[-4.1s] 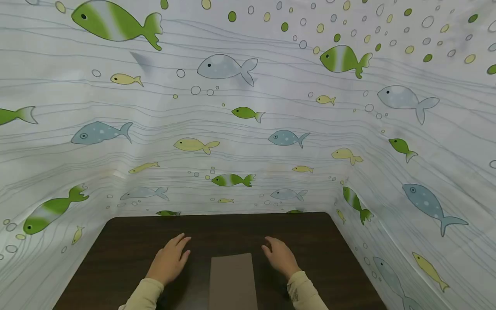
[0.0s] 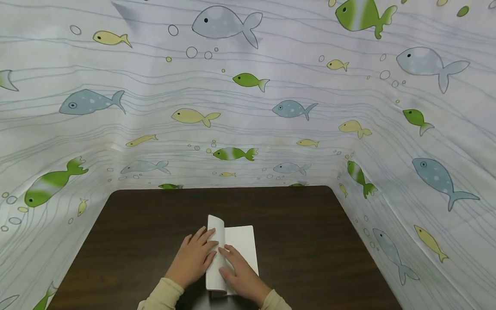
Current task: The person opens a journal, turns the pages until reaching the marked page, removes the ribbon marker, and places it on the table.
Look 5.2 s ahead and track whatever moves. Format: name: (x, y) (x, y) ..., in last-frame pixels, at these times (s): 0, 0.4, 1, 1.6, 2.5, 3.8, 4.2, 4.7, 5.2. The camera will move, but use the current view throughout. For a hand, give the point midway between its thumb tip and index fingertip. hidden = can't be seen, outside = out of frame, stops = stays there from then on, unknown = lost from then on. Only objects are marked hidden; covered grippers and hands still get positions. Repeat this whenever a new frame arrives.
right hand: (214, 260) (226, 264) (251, 255) (249, 256) (229, 252) (237, 263) (244, 272) (243, 270) (239, 256)

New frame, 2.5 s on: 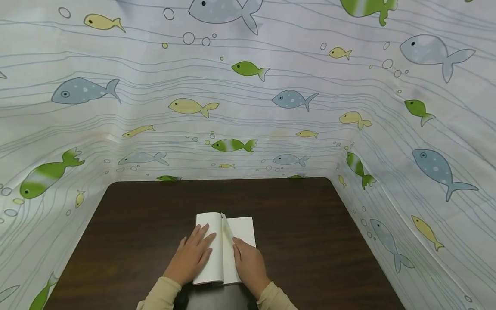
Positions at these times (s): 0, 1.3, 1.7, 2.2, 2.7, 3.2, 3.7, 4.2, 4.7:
left hand: (209, 244) (204, 247) (205, 247) (204, 246) (203, 240) (199, 238) (201, 233) (206, 244) (205, 246)
right hand: (229, 244) (236, 254) (243, 263) (242, 261) (239, 247) (208, 270) (203, 269) (216, 255) (243, 260)

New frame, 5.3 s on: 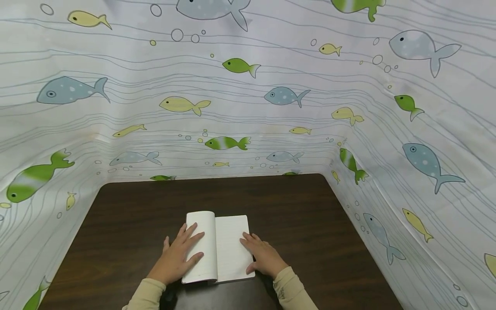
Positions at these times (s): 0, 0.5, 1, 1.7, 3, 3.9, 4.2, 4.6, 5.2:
right hand: (238, 259) (237, 255) (237, 245) (204, 266) (230, 263) (234, 260) (233, 255) (237, 242) (211, 257)

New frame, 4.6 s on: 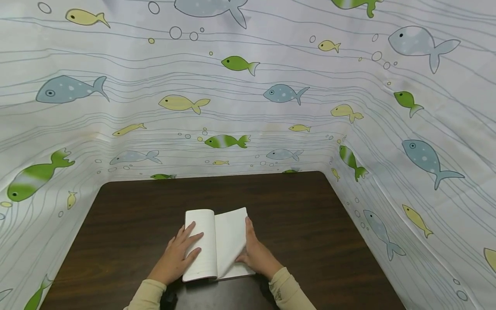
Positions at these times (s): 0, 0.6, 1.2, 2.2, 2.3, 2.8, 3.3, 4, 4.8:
right hand: (237, 240) (211, 255) (201, 268) (234, 259) (234, 259) (234, 259) (233, 256) (232, 239) (199, 267)

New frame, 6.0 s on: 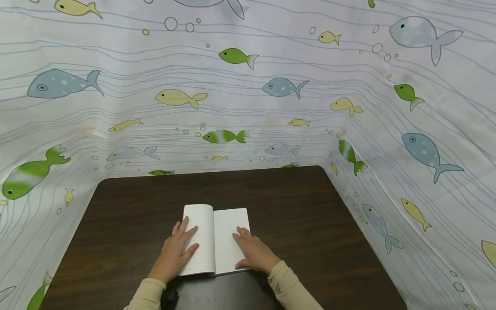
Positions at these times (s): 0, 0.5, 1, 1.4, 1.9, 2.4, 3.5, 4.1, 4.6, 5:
right hand: (229, 253) (236, 253) (236, 252) (235, 251) (234, 241) (235, 230) (210, 240) (204, 245) (234, 235) (241, 232)

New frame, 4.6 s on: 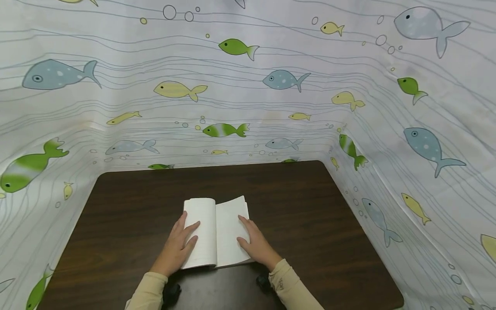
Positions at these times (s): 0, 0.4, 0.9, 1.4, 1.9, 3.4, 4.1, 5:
left hand: (193, 232) (193, 233) (191, 234) (178, 222) (195, 234) (194, 236) unknown
right hand: (233, 229) (241, 226) (216, 232) (199, 248) (205, 246) (239, 241) (239, 229) (199, 259)

